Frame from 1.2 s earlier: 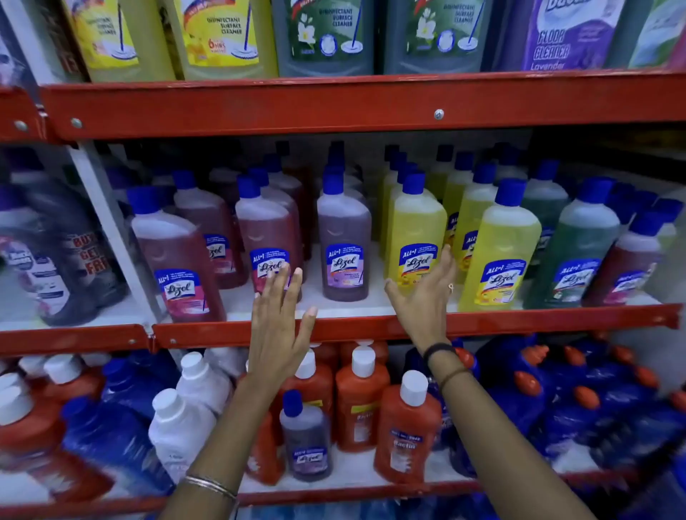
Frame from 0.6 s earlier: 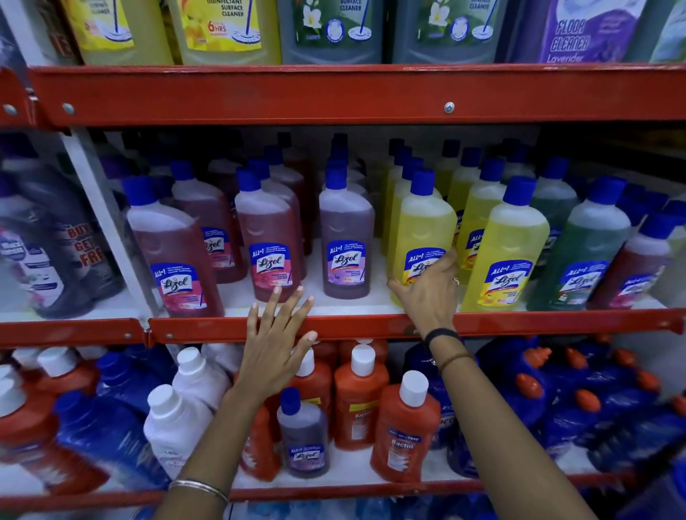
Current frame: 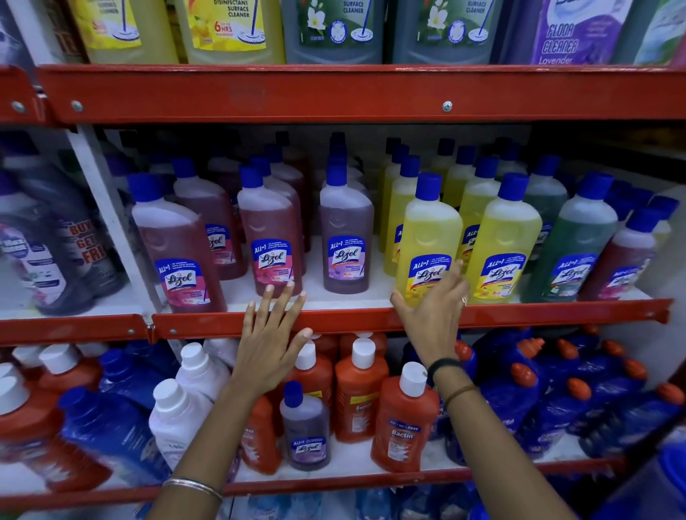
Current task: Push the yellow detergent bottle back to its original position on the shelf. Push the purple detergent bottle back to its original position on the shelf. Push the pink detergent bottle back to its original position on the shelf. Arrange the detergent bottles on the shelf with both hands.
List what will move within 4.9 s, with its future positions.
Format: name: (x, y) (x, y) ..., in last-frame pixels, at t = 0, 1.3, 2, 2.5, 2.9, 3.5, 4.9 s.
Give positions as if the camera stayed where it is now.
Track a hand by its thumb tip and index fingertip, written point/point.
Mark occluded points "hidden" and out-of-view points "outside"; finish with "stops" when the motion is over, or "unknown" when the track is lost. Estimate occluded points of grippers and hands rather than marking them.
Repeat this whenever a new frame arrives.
purple Lizol detergent bottle: (346, 232) (347, 242) stops
pink Lizol detergent bottle: (270, 234) (270, 234) (271, 230) (273, 236) (271, 243) (259, 247) (260, 248)
left hand: (306, 325)/(301, 291) (277, 337)/(266, 299) (243, 351)/(228, 306) (243, 351)/(228, 307) (248, 364)/(230, 309) (215, 281)/(238, 263) (301, 278)/(317, 266)
right hand: (393, 289)/(461, 259) (318, 286)/(376, 263) (247, 276)/(295, 251) (245, 278)/(295, 260) (243, 288)/(296, 268) (292, 271)/(280, 265) (396, 275)/(373, 263)

